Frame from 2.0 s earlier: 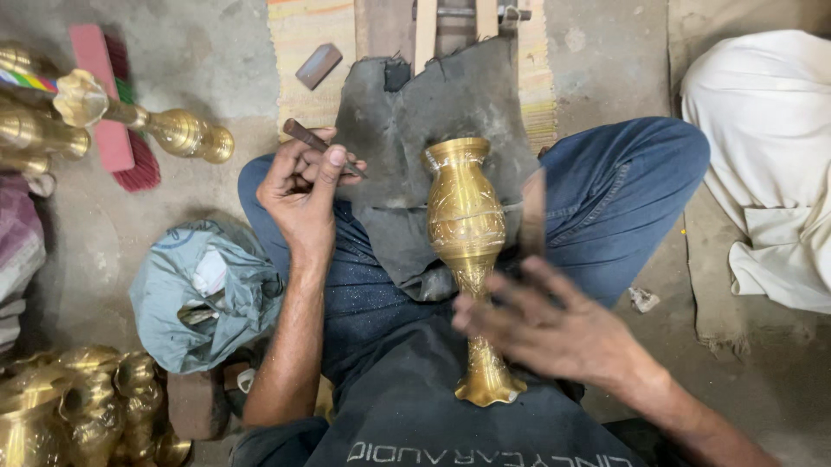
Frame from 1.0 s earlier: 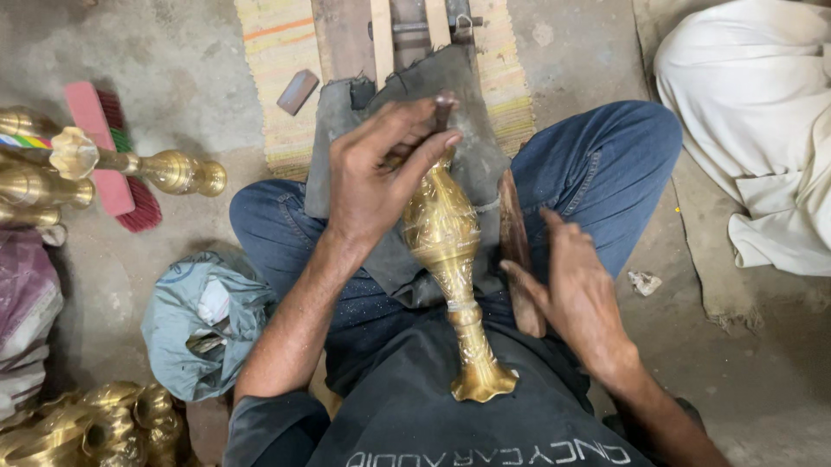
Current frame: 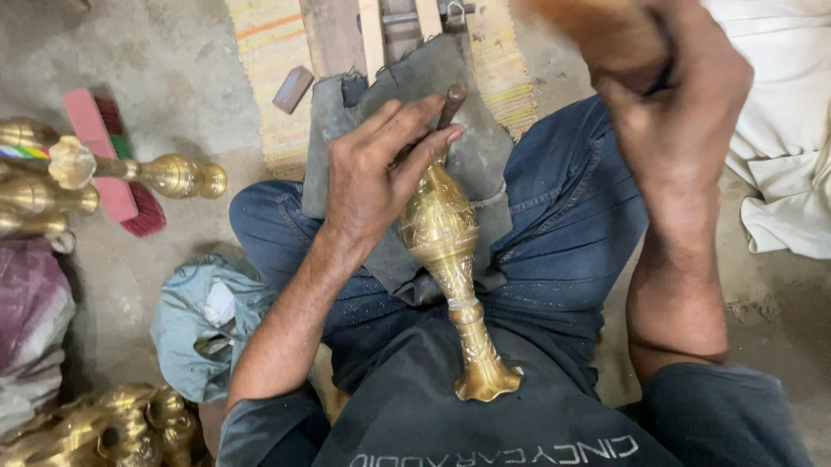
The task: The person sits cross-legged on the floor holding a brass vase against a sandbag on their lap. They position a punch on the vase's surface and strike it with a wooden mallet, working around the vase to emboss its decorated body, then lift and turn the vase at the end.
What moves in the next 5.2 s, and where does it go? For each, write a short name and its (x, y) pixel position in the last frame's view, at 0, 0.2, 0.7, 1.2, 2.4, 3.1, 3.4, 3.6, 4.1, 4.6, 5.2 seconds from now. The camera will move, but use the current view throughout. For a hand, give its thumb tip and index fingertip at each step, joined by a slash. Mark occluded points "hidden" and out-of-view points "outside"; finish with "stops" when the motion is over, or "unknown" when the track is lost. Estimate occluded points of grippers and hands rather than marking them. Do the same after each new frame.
metal punch: (449, 112) (448, 113) (449, 107) (409, 85) (445, 111) (459, 116) (454, 106) (446, 102) (443, 105) (439, 102) (436, 106)
wooden mallet stick: (621, 45) (546, 77) (556, 67) (537, 95) (538, 121) (543, 96) (550, 86) (537, 77) (571, 52) (524, 57) (562, 52)
left hand: (454, 139)/(441, 102) (455, 137)/(440, 103) (455, 131)/(442, 94) (420, 103)/(408, 99) (445, 140)/(438, 97) (460, 144)/(455, 98) (454, 138)/(445, 94) (448, 134)/(439, 91) (445, 138)/(435, 92) stops
right hand: (602, 83)/(631, 32) (579, 83)/(618, 66) (581, 104)/(603, 78) (519, 146)/(544, 121) (540, 163)/(568, 130) (585, 107)/(617, 80) (585, 110)/(609, 80) (596, 102)/(608, 71) (590, 84)/(612, 60) (578, 91)/(596, 68) (575, 90)/(595, 63)

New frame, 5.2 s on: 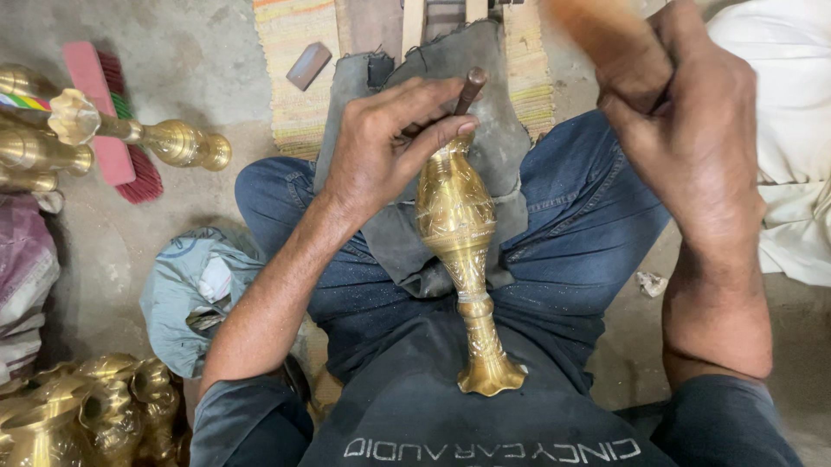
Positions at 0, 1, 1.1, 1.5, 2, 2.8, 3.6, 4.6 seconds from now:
engraved brass vase: (460, 240) (459, 239) (460, 240) (460, 240) (460, 237) (416, 225) (316, 225) (143, 208)
metal punch: (466, 97) (453, 101) (456, 98) (456, 105) (383, 125) hidden hidden (419, 216)
wooden mallet stick: (623, 52) (564, 77) (609, 46) (574, 52) (592, 102) (548, 280) stops
left hand: (466, 129)/(461, 84) (459, 129)/(451, 83) (460, 129)/(452, 85) (456, 135)/(450, 89) (398, 152)/(390, 130) (432, 294)/(406, 271) (213, 213)/(248, 175) (52, 160)/(33, 172)
right hand: (610, 95)/(637, 69) (621, 104)/(641, 83) (622, 106)/(639, 74) (609, 93)/(630, 64) (594, 160)/(622, 128) (459, 186)/(419, 125) (419, 280)/(385, 232) (402, 246)/(413, 230)

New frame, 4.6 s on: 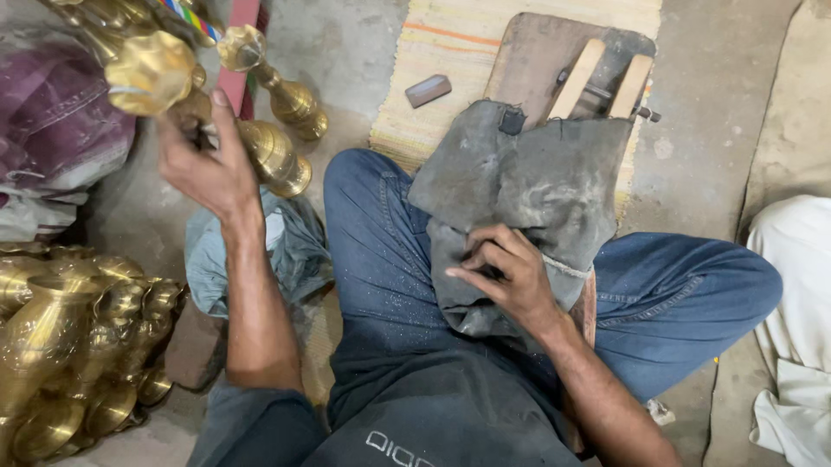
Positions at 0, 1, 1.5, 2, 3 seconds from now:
engraved brass vase: (284, 95) (293, 94) (317, 100) (337, 88) (495, 307)
metal punch: (478, 257) (500, 243) hidden hidden hidden
grey cloth-covered sandbag: (519, 201) (519, 201) (518, 206) (527, 189) (542, 163)
left hand: (212, 76)/(186, 78) (291, 27)/(227, 31) (305, 42)/(275, 54) (345, 59)/(318, 59) (470, 380)/(495, 370)
right hand: (450, 276)/(467, 266) (486, 255)/(495, 246) (606, 72)/(621, 75) unknown

